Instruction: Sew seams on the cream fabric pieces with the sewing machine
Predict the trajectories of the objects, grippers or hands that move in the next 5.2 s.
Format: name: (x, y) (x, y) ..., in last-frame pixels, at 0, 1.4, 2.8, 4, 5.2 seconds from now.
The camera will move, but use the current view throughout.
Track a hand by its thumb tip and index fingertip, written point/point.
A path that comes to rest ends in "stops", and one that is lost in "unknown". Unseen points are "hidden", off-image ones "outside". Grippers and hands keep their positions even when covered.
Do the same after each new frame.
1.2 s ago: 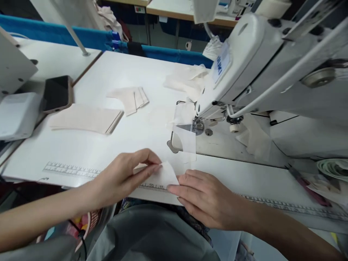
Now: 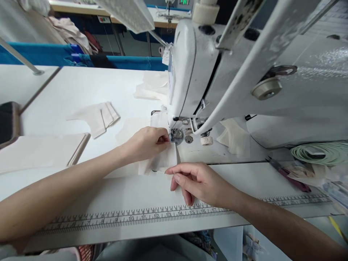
sheer cream mesh piece: (235, 138) (235, 138) (235, 138) (235, 138) (257, 161)
left hand: (166, 142)/(165, 146) (160, 142)/(155, 142) (157, 170)/(159, 170) (161, 180)/(170, 176) (249, 141)/(251, 153)
right hand: (173, 175)/(163, 175) (175, 159)/(171, 147) (179, 155)/(172, 147) (195, 153)/(190, 149) (297, 190)/(281, 188)

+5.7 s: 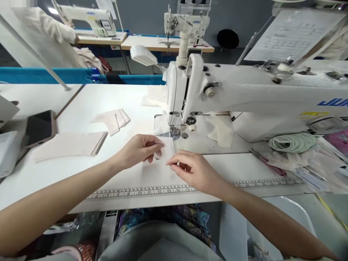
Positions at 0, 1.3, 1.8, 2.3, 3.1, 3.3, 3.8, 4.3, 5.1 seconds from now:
cream fabric piece: (155, 153) (160, 150) (160, 150) (159, 150) (161, 145) (161, 144) (163, 144) (162, 144) (166, 143)
sheer cream mesh piece: (163, 152) (167, 150) (168, 151) (167, 151) (167, 145) (167, 144) (169, 144) stops
left hand: (167, 146)/(164, 151) (166, 137)/(164, 139) (166, 137)/(164, 138) (165, 136)/(164, 138) (169, 154)/(170, 143) (169, 151)/(171, 141) (169, 149)/(171, 140) (169, 149)/(172, 140) (169, 148)/(171, 137)
right hand: (174, 166)/(168, 168) (175, 157)/(173, 160) (178, 149)/(174, 146) (175, 152)/(172, 145) (175, 150)/(172, 143) (175, 148)/(172, 141) (175, 146)/(173, 140) (175, 146)/(172, 139) (185, 130)/(186, 134)

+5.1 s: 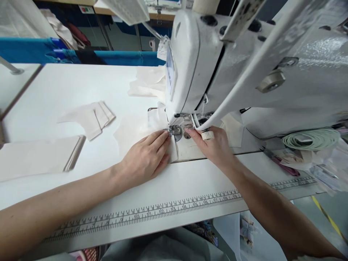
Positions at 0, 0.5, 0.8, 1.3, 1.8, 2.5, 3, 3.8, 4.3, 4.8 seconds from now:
left hand: (169, 155)/(171, 139) (169, 156)/(172, 141) (171, 163)/(173, 146) (170, 166)/(173, 161) (167, 161)/(172, 159) (171, 163)/(173, 160) (170, 159)/(170, 160) (169, 159)/(170, 162) (165, 159)/(171, 160) (169, 158)/(171, 157)
right hand: (189, 130)/(189, 133) (187, 133)/(188, 136) (187, 149)/(183, 149) (189, 153)/(183, 154) (188, 159)/(181, 159) (189, 163)/(183, 164) (189, 164)/(184, 165) (190, 167)/(182, 166) stops

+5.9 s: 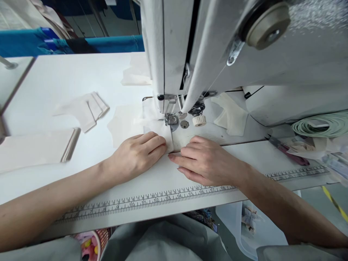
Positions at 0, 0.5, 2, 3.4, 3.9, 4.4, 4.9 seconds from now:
right hand: (180, 167)/(171, 159) (176, 167)/(170, 157) (177, 166)/(171, 159) (177, 160)/(172, 149) (177, 161)/(174, 152) (177, 161)/(174, 153) (178, 160)/(170, 152)

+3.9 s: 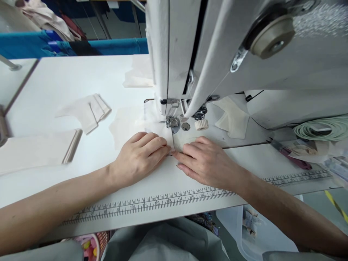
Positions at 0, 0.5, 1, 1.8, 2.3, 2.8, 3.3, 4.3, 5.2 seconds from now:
cream fabric piece: (160, 136) (160, 136) (157, 135) (157, 133) (157, 132) (152, 120) (152, 116) (153, 118) (152, 121)
sheer cream mesh piece: (165, 136) (165, 136) (162, 135) (161, 134) (161, 133) (156, 121) (156, 117) (157, 119) (156, 121)
left hand: (166, 151)/(171, 149) (166, 151)/(171, 150) (166, 153)/(171, 150) (163, 152)/(164, 154) (164, 150)/(166, 149) (163, 140)/(166, 138) (165, 138)/(166, 136) (164, 139)/(168, 138) (164, 145)/(169, 141)
right hand: (179, 164)/(175, 155) (178, 163)/(175, 155) (179, 163)/(171, 155) (176, 165)/(168, 155) (175, 161)/(168, 152) (174, 150)/(169, 141) (175, 147)/(170, 139) (178, 149)/(174, 145) (179, 147)/(171, 141)

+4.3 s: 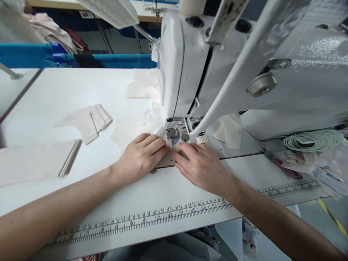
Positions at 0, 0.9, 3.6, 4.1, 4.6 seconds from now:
right hand: (178, 161)/(174, 156) (179, 158)/(172, 152) (189, 142)/(189, 146) (187, 145)/(184, 143) (190, 149)/(183, 147)

